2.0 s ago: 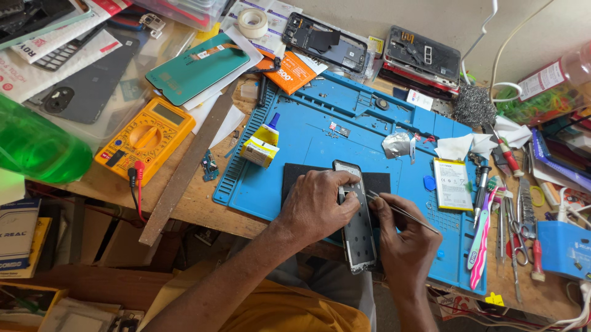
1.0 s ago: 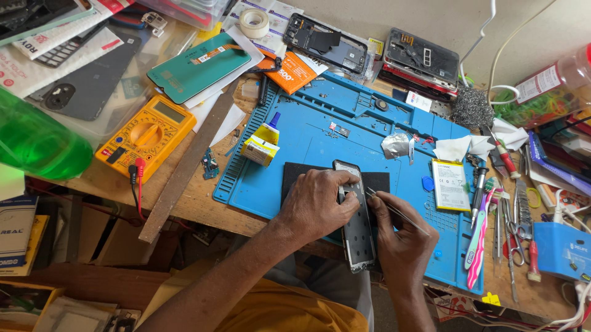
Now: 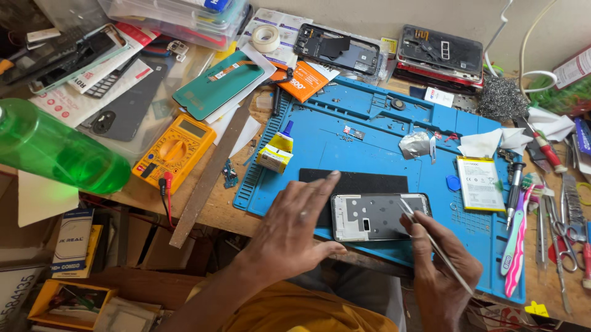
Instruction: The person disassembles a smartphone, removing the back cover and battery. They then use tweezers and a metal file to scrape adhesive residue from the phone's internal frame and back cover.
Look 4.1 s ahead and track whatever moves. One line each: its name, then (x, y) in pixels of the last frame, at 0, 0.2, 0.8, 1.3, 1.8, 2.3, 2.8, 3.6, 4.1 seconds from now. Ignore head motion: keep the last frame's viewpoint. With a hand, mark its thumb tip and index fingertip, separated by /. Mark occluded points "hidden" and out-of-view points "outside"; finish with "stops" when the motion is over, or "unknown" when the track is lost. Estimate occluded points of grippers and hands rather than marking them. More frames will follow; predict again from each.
metal tweezers: (436, 246) (425, 236) (392, 232) (390, 231) (384, 234) (383, 234) (369, 239) (377, 233) (376, 208)
left hand: (343, 249)/(332, 168) (352, 252)/(334, 171) (356, 258)/(343, 207) (354, 258)/(341, 208) (354, 258)/(341, 209) (353, 256)/(340, 208) (349, 256)/(340, 210) (351, 254)/(339, 208) (354, 256)/(341, 222)
right hand: (417, 227)/(420, 213) (402, 223)/(407, 207) (373, 218)/(377, 206) (371, 218)/(374, 206) (367, 222)/(370, 208) (367, 220)/(371, 206) (359, 227)/(359, 211) (357, 223)/(357, 210) (351, 210)/(351, 201)

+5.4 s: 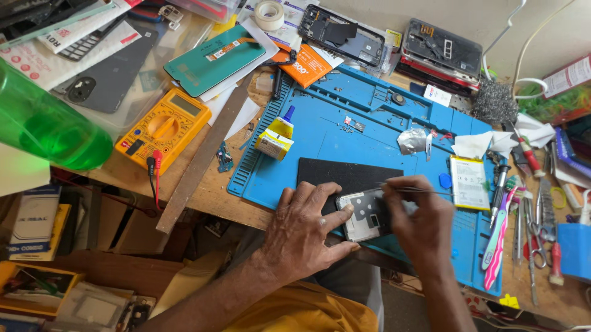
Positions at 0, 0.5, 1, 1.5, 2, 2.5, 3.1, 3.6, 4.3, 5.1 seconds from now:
metal tweezers: (403, 189) (394, 194) (437, 201) (432, 205) (431, 207) (453, 222) (433, 221) (434, 220) (451, 213) (448, 207)
left hand: (354, 251)/(349, 212) (353, 251)/(348, 215) (355, 258)/(353, 202) (353, 259)/(355, 202) (355, 255)/(357, 204) (370, 259)/(374, 194) (367, 252)/(376, 200) (366, 251)/(373, 200) (366, 251)/(376, 196) (378, 245)/(386, 187)
right hand: (385, 186)/(391, 180) (379, 193)/(380, 186) (407, 197)/(413, 193) (401, 195)/(407, 192) (398, 199)/(404, 195) (421, 207)/(428, 198) (408, 208)/(412, 196) (409, 205)/(412, 195) (422, 198)/(427, 191) (417, 195)/(420, 188)

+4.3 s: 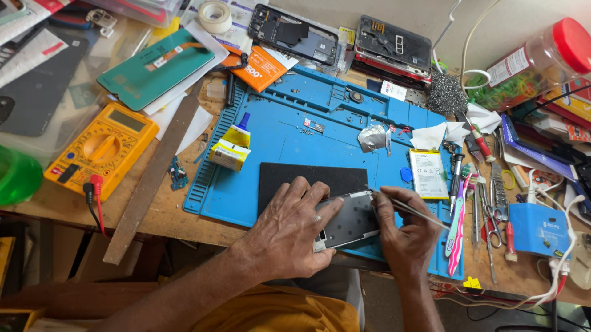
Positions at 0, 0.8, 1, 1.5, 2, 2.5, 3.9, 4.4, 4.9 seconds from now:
metal tweezers: (408, 208) (405, 202) (397, 202) (413, 190) (411, 198) (412, 214) (415, 228) stops
left hand: (330, 257)/(336, 199) (343, 248)/(346, 189) (342, 247)/(347, 188) (339, 247)/(347, 190) stops
right hand: (380, 196)/(384, 189) (376, 194)/(378, 186) (371, 195)/(373, 187) (386, 185)/(390, 179) (384, 191)/(388, 186) (388, 203)/(391, 196) (388, 211)/(391, 201) stops

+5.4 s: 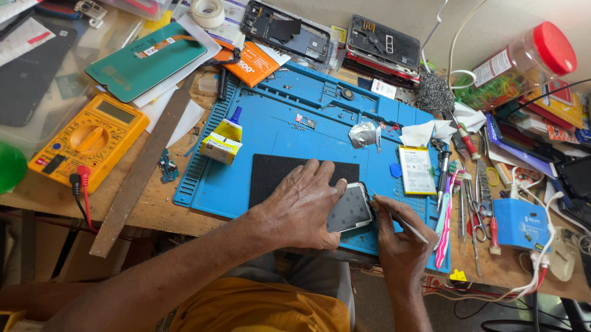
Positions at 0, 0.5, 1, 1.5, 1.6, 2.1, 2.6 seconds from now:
metal tweezers: (401, 221) (396, 225) (386, 228) (385, 227) (388, 228) (386, 228) (383, 227)
left hand: (329, 240)/(338, 182) (332, 234)/(318, 199) (336, 236)/(324, 204) stops
right hand: (377, 206)/(379, 197) (376, 212)/(382, 200) (369, 215)/(374, 200) stops

